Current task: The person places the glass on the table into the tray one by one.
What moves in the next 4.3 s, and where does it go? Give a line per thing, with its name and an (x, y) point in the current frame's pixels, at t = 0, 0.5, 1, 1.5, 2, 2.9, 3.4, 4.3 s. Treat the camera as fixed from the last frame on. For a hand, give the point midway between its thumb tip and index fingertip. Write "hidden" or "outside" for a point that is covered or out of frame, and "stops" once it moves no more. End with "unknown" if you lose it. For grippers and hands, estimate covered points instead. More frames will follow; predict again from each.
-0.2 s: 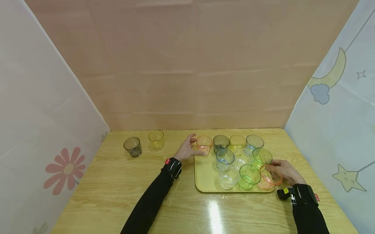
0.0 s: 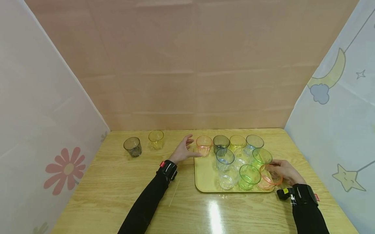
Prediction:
left hand: (200, 145) (186, 143) (162, 140) (144, 142) (131, 143) (135, 146) (135, 146) (145, 145)

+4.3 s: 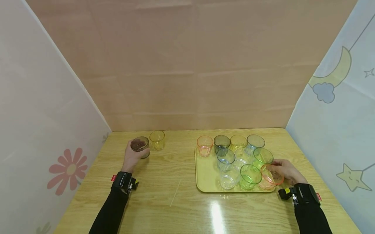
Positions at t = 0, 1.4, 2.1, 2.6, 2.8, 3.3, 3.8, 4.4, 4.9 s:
smoky gray glass: (141, 146) (175, 149) (192, 152) (203, 155) (204, 156) (207, 159) stops
left hand: (145, 145) (182, 149) (200, 153) (211, 157) (211, 158) (213, 161) (213, 166) (214, 164) (200, 161)

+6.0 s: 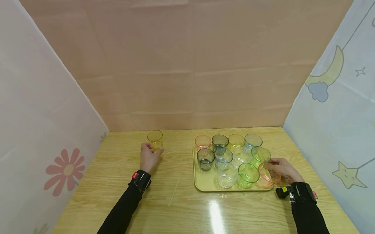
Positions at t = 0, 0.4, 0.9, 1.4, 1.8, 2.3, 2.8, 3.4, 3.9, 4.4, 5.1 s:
yellow translucent glass: (155, 140) (155, 140) (155, 139) (155, 139) (156, 139) (154, 140) (158, 144) (169, 152) (181, 159) (185, 162) (192, 167)
left hand: (158, 148) (154, 143) (156, 140) (157, 138) (158, 138) (158, 140) (164, 143) (175, 152) (188, 160) (193, 164) (200, 170)

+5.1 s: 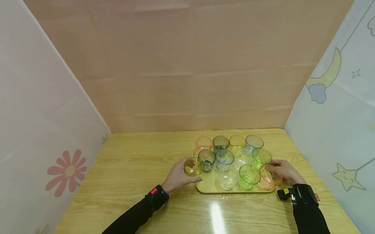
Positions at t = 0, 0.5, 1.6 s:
yellow translucent glass: (193, 168) (201, 173) (208, 177)
left hand: (201, 171) (208, 178) (210, 182)

